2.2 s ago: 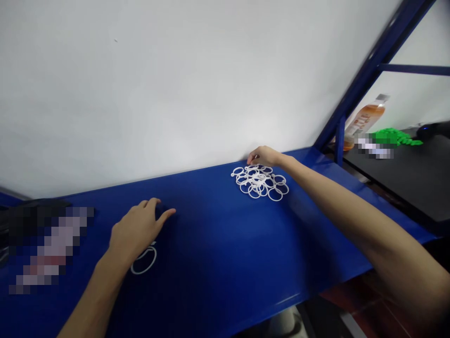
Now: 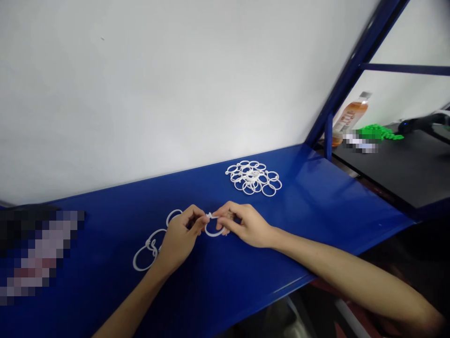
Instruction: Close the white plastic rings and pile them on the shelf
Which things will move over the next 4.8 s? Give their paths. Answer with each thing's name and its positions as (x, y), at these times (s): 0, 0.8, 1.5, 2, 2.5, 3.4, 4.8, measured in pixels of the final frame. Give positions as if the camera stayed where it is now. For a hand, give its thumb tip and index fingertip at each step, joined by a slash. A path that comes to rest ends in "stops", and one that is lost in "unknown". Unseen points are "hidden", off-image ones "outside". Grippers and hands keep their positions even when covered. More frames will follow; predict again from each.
white plastic ring: (214, 225) (221, 234) (235, 200) (273, 178) (274, 177) hidden hidden
white plastic ring: (176, 223) (176, 223) (180, 221) (182, 221) (184, 211) (223, 240) (245, 166)
white plastic ring: (174, 218) (174, 218) (174, 218) (174, 218) (174, 218) (174, 218) (191, 208)
left hand: (209, 213)/(203, 224) (214, 221)/(215, 223) (206, 215)/(206, 206) (182, 212)/(185, 209) (179, 205)/(175, 211) (218, 225)/(212, 235) (196, 211)/(193, 197)
right hand: (219, 220)/(214, 217) (224, 223)/(219, 229) (235, 194)/(233, 196) (274, 174)/(274, 178) (247, 182)/(245, 181) (223, 231)/(220, 232) (242, 164)/(246, 162)

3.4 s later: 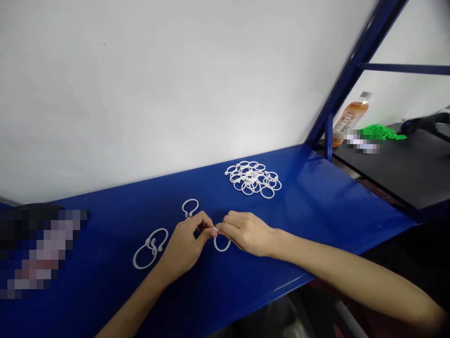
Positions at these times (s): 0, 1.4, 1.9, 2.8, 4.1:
white plastic ring: (221, 240) (244, 167) hidden hidden hidden
white plastic ring: (190, 207) (192, 208) (213, 218) (217, 226) (273, 171)
left hand: (216, 225)/(211, 235) (196, 211)/(193, 197) (214, 228)/(214, 206) (201, 219)/(211, 214) (162, 226)/(169, 210)
right hand: (221, 231)/(219, 232) (242, 165)/(246, 163) (218, 217)/(216, 209) (218, 223)/(221, 225) (271, 165)/(272, 168)

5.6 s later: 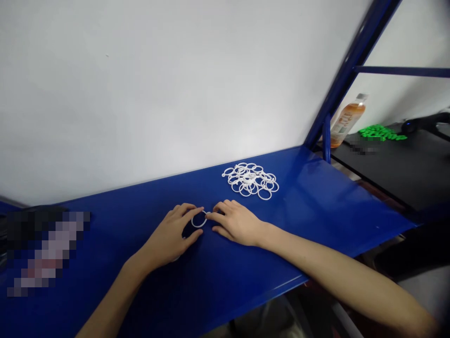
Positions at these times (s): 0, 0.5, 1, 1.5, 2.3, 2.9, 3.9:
white plastic ring: (198, 219) (209, 219) (211, 239) (266, 168) hidden hidden hidden
white plastic ring: (144, 256) (144, 256) (144, 256) (144, 256) (199, 223) (213, 237) (260, 181)
left hand: (197, 227)/(203, 209) (215, 226)/(205, 219) (206, 221)/(205, 231) (183, 224)/(185, 217) (194, 220)/(190, 219) (204, 225)/(207, 231) (197, 217)/(197, 211)
right hand: (213, 229)/(207, 217) (213, 214)/(213, 218) (217, 233)/(210, 232) (266, 165)/(265, 165) (267, 161)/(267, 158) (215, 229)/(216, 233) (261, 179)/(256, 178)

